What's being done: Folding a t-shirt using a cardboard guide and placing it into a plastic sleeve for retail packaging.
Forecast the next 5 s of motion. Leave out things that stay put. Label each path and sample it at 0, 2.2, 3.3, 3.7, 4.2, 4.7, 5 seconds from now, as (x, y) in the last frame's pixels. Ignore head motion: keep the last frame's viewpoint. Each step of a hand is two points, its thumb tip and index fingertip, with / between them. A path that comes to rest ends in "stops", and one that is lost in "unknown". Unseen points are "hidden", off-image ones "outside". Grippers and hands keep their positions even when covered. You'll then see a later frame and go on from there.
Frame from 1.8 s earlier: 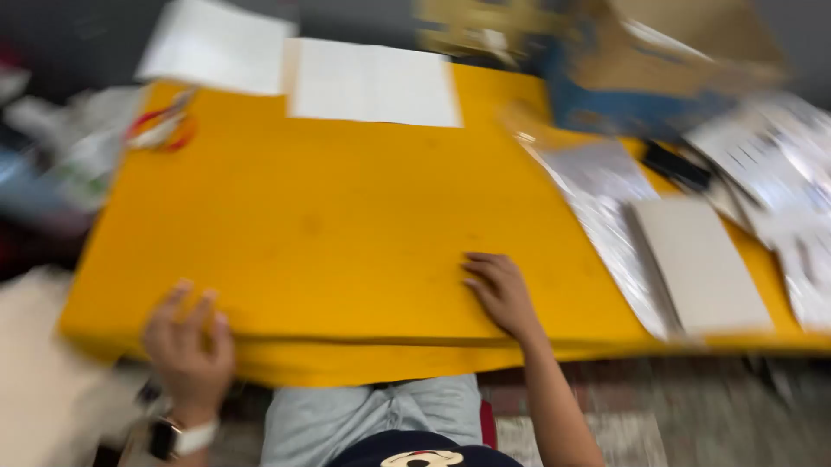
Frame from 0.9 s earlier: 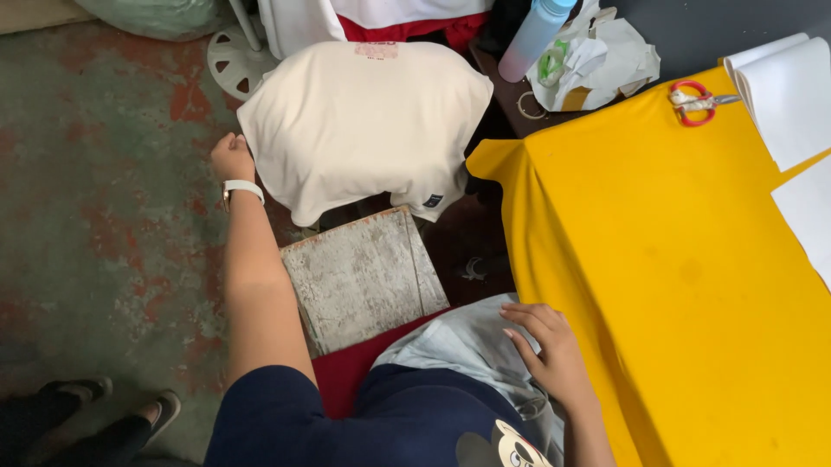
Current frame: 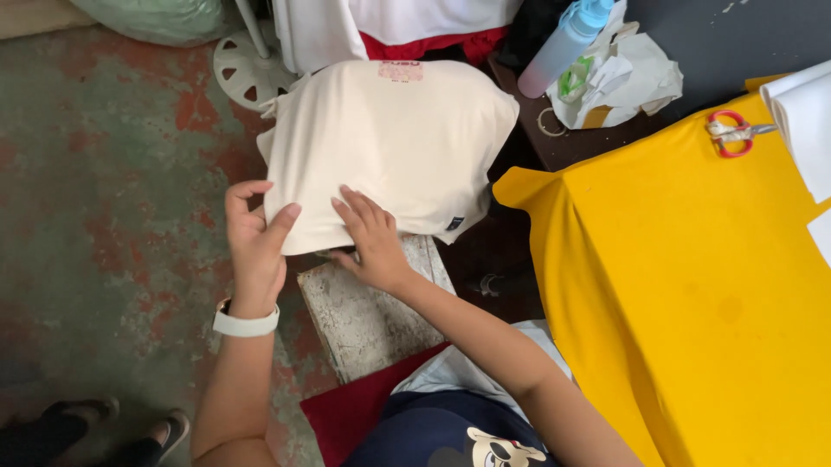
cream t-shirt: (380, 153) outside (751, 371) (763, 391) (810, 379) (792, 378) (784, 380)
left hand: (287, 202)/(260, 188) outside (559, 286)/(549, 274) (541, 339)/(530, 318) (592, 286)/(570, 275) (566, 274)/(557, 268) (561, 281)/(554, 271)
right hand: (336, 254)/(340, 194) outside outside outside (633, 245)/(629, 234) (615, 232)/(626, 218) (646, 313)/(658, 307)

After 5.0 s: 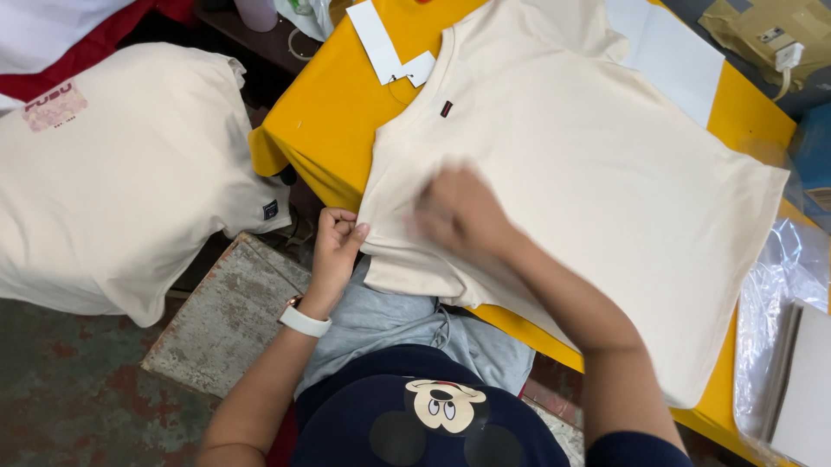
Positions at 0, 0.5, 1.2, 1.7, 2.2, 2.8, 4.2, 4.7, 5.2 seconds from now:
cream t-shirt: (571, 195) (580, 203) (568, 179) (573, 162) (576, 168) (580, 168) (564, 174) (552, 186) (558, 165)
left hand: (360, 224)/(351, 217) (399, 185)/(390, 148) (465, 33)/(457, 12) outside outside (404, 1)/outside (444, 9)/outside (445, 36)/(477, 13) (455, 13)/outside
right hand: (414, 222)/(426, 207) (454, 358)/(454, 349) (495, 0)/outside (460, 17)/(460, 12) (464, 15)/(461, 14) (474, 1)/outside outside outside outside

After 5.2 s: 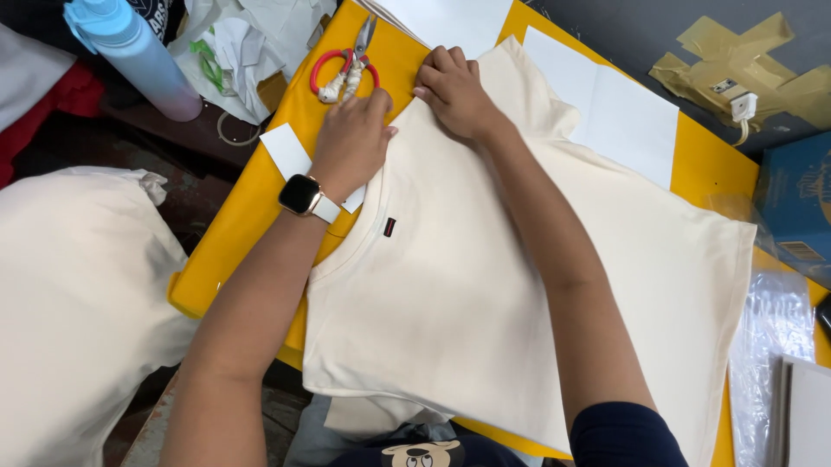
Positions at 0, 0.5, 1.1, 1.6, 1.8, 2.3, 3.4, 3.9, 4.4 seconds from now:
cream t-shirt: (526, 272) (527, 268) (533, 274) (534, 282) (549, 309) (551, 325) (546, 340) (533, 312) (533, 312)
grey cardboard folding guide: (810, 418) (810, 418) (810, 418) (810, 418) (810, 418) (810, 418) (810, 418) (810, 418) (796, 432)
left hand: (390, 130)/(387, 117) (392, 130)/(381, 123) (387, 149)/(395, 144) (375, 133)/(354, 123) (329, 263)/(292, 259) (281, 307)/(267, 291) (341, 388)/(324, 339) (359, 133)/(359, 118) unknown
right hand: (415, 87)/(420, 91) (410, 79)/(421, 81) (420, 139)/(406, 107) (415, 141)/(404, 95) (397, 243)/(384, 221) outside/(423, 462) (301, 307)/(327, 237) outside outside

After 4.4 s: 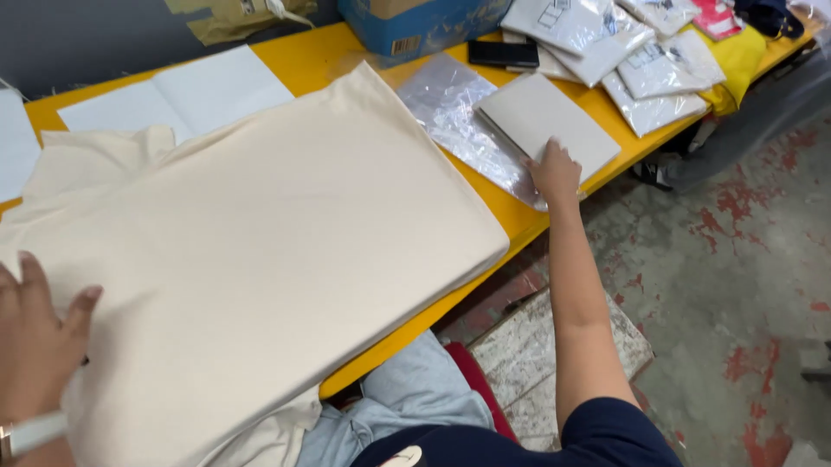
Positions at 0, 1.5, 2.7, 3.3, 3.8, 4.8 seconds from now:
cream t-shirt: (253, 259) (253, 259) (253, 259) (269, 265) (268, 260) (251, 225)
grey cardboard folding guide: (551, 127) (140, 316) (97, 345) (70, 290) stops
right hand: (530, 156)/(553, 143) (128, 263)/(112, 245) (141, 382)/(78, 340) (154, 385)/(96, 376) (152, 387)/(92, 377) (164, 350)/(107, 340)

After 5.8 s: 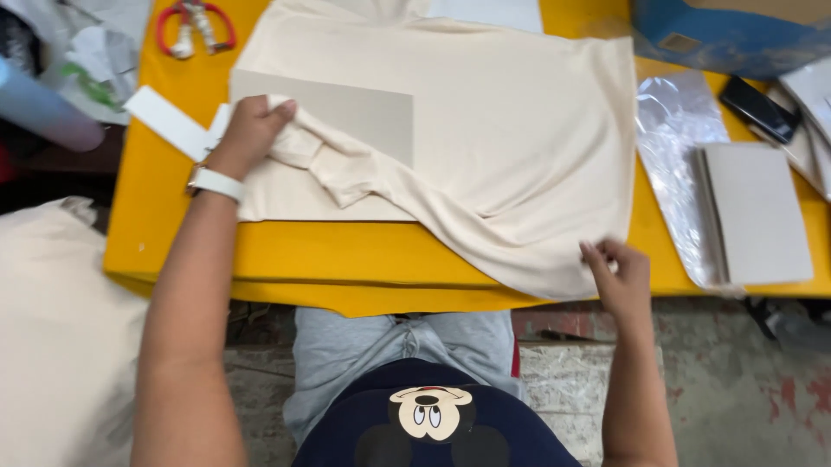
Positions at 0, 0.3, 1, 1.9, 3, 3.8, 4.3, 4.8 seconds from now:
cream t-shirt: (441, 143) (433, 142) (427, 129) (428, 126) (433, 129) (444, 134) (449, 144) (452, 141)
left hand: (291, 105)/(287, 121) (289, 102)/(257, 119) (286, 101)/(264, 123) (292, 102)/(256, 119) (293, 105)/(274, 126) (299, 114)/(296, 127) (212, 193)/(163, 169) (231, 160)/(218, 141)
right hand: (573, 252)/(574, 258) (577, 295)/(568, 282) (609, 226)/(612, 205) (635, 168)/(625, 149) (608, 139)/(613, 118) (312, 147)/(307, 143) (318, 166)/(283, 160) (316, 172)/(285, 162)

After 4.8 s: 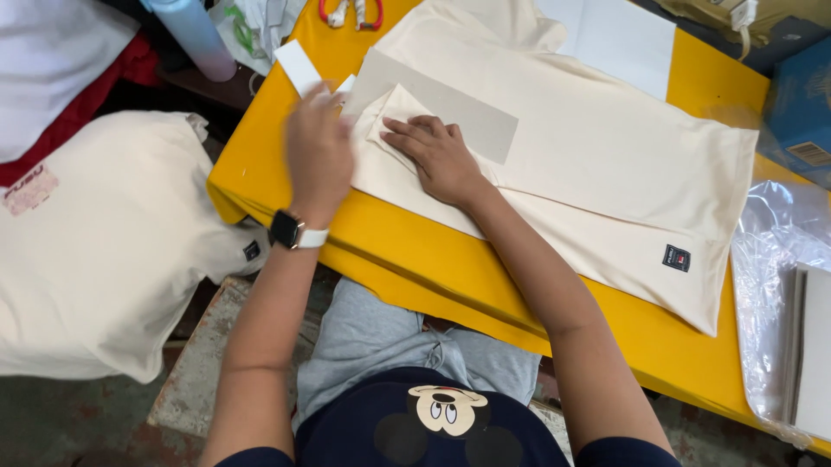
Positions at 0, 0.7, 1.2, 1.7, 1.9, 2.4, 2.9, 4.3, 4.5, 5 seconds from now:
cream t-shirt: (545, 169) (530, 159) (516, 172) (529, 185) (535, 186) (536, 182) (504, 178) (509, 178) (519, 177) (515, 182)
left hand: (348, 119)/(344, 100) (420, 130)/(417, 85) (412, 131)/(411, 102) (365, 27)/(344, 27) (373, 25)/(372, 27) (438, 112)/(440, 72) (442, 135)/(435, 86) (409, 125)/(432, 97) (405, 127)/(426, 109) (414, 97)/(427, 76)
right hand: (410, 156)/(386, 139) outside (392, 208)/(407, 204) (367, 226)/(394, 213) (368, 225)/(394, 212) (372, 227)/(389, 211) (664, 151)/(645, 116) (703, 237)/(731, 218) (628, 209)/(633, 187) (518, 141)/(537, 116)

